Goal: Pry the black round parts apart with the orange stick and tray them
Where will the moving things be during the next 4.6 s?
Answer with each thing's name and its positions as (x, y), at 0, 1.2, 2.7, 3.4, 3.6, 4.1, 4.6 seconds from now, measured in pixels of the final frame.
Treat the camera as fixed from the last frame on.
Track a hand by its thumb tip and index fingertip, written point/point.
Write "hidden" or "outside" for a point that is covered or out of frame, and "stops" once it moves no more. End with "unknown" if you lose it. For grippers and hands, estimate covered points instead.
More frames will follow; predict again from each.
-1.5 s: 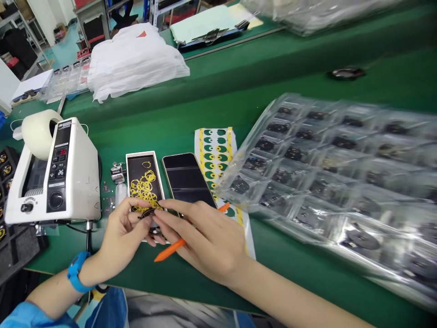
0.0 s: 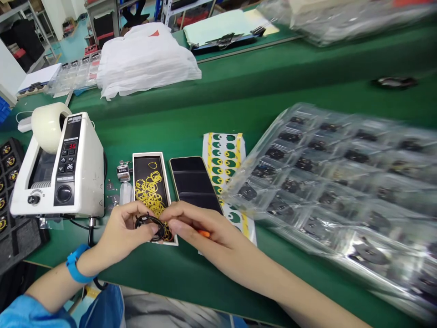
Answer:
orange stick: (203, 234) (192, 240) (204, 235) (196, 216) stops
black round part: (150, 227) (151, 222) (175, 209) (170, 219) (169, 221) (171, 223) (174, 223)
left hand: (162, 226)/(152, 225) (157, 212)/(145, 223) (65, 233)/(72, 242) (159, 225)/(150, 242) (159, 224)/(150, 243) (160, 223)/(150, 241) (158, 223)/(147, 240)
right hand: (169, 219)/(164, 232) (157, 221)/(182, 242) (172, 236)/(174, 240) (176, 219)/(184, 235) stops

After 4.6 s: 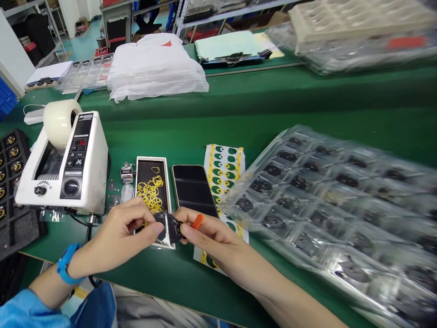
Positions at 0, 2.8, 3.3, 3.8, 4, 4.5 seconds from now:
orange stick: (197, 221) hidden hidden (231, 199) (278, 194) (225, 222)
black round part: (168, 228) (188, 129) stops
black round part: hidden outside outside (53, 271) (160, 250) (154, 199)
left hand: (160, 223)/(148, 239) outside outside (69, 275)/(69, 267) (174, 243)/(167, 235) (153, 202)/(152, 185)

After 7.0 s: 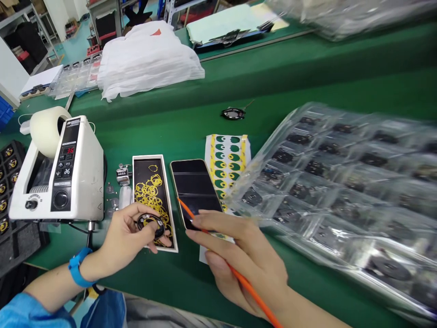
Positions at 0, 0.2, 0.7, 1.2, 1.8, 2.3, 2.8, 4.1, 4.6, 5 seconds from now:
orange stick: (229, 264) (198, 243) (186, 236) (212, 252) (175, 244) outside hidden (224, 215) (206, 215) (200, 215)
black round part: (150, 226) (155, 222) (161, 225) (146, 210) (137, 210) (135, 209) (142, 210) (156, 218) (162, 219) (163, 218)
yellow plastic ring: (150, 224) (156, 221) (161, 223) (176, 236) hidden hidden hidden hidden hidden hidden
thin dark cover disc: hidden hidden hidden hidden hidden hidden hidden (172, 219) (163, 221) (163, 219)
left hand: (166, 226)/(159, 220) (168, 232)/(166, 206) (162, 238)/(169, 205) (150, 218)/(154, 198) (143, 203)/(137, 200) (135, 198)/(137, 199) (142, 203)/(145, 192) (161, 232)/(166, 201) (164, 232)/(169, 200) (165, 232)/(171, 202)
right hand: (209, 248)/(180, 237) (184, 229)/(167, 226) (174, 218)/(169, 224) (181, 232)/(189, 251) (172, 225)/(171, 236) outside unknown

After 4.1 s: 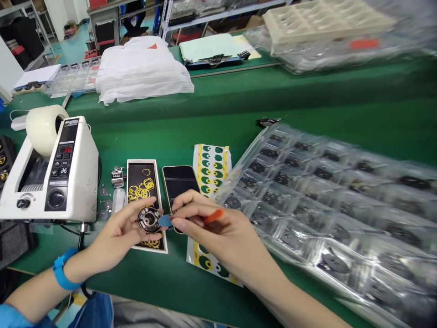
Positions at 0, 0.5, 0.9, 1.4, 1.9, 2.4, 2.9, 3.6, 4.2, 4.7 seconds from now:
orange stick: (212, 217) (196, 216) (190, 217) (175, 223) (173, 218) (181, 234) (188, 242) (186, 244) (186, 243) (186, 249)
thin dark cover disc: (165, 220) (156, 222) (156, 220) (152, 220) (153, 221) hidden hidden hidden hidden hidden
left hand: (155, 233)/(159, 203) (157, 233)/(161, 203) (157, 233)/(163, 204) (160, 222)/(157, 210) (159, 219)/(155, 210) (150, 220)/(156, 220) (165, 224)/(157, 217) (151, 229)/(158, 213) (156, 229)/(156, 220) (153, 229)/(153, 222)
right hand: (170, 217)/(171, 229) (161, 219)/(165, 231) (163, 216)/(167, 230) (162, 217)/(161, 229) (156, 215)/(156, 218) (165, 220)/(164, 225) (170, 221)/(159, 222) (162, 230)/(155, 226) (164, 231)/(153, 225) (165, 233)/(153, 230)

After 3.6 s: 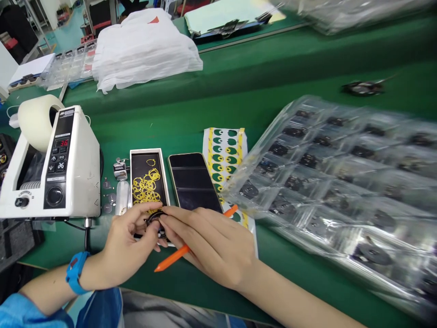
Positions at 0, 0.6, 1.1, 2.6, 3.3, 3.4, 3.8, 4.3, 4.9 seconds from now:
orange stick: (196, 239) (196, 237) (196, 244) (196, 240) (220, 251) (212, 240) (205, 261) (198, 255) (199, 243)
black round part: (154, 221) (155, 221) (156, 221) (157, 225) (151, 226) (151, 229) (149, 234) (147, 226) (149, 220)
left hand: (158, 223)/(164, 206) (163, 223)/(163, 213) (159, 223)/(158, 216) (157, 227)/(163, 216) (160, 222)/(147, 218) (159, 225)/(149, 220) (166, 234)/(153, 225) (156, 227)/(154, 220) (161, 224)/(150, 206)
right hand: (168, 224)/(161, 220) (171, 226)/(159, 220) (172, 227)/(160, 224) (171, 228)/(161, 224) (178, 216)/(173, 219) (177, 215)/(169, 222) (169, 228)/(166, 238) (165, 227)/(168, 243) (161, 221)/(179, 251)

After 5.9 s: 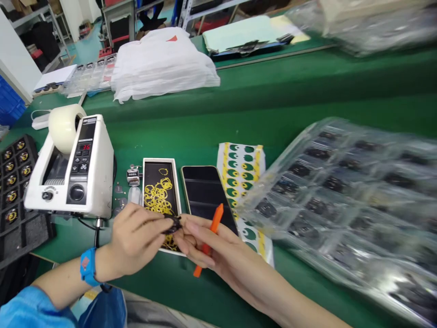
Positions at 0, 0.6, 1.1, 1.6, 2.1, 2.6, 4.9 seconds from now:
orange stick: (209, 239) (217, 239) (224, 239) (219, 228) (213, 226) (214, 225) (210, 112)
black round part: (171, 224) (173, 223) (175, 223) (173, 223) (175, 227) (174, 225) (173, 137)
black round part: (11, 216) (11, 216) (11, 216) (11, 216) (11, 216) (11, 216) outside
piece of clear tape: hidden (61, 223) (108, 224) (177, 227) (177, 227) (175, 225) hidden
left hand: (165, 224)/(177, 224) (56, 225)/(73, 226) (71, 229)/(73, 248) (173, 221)/(167, 237) (171, 224)/(167, 240) (171, 223)/(165, 234) outside

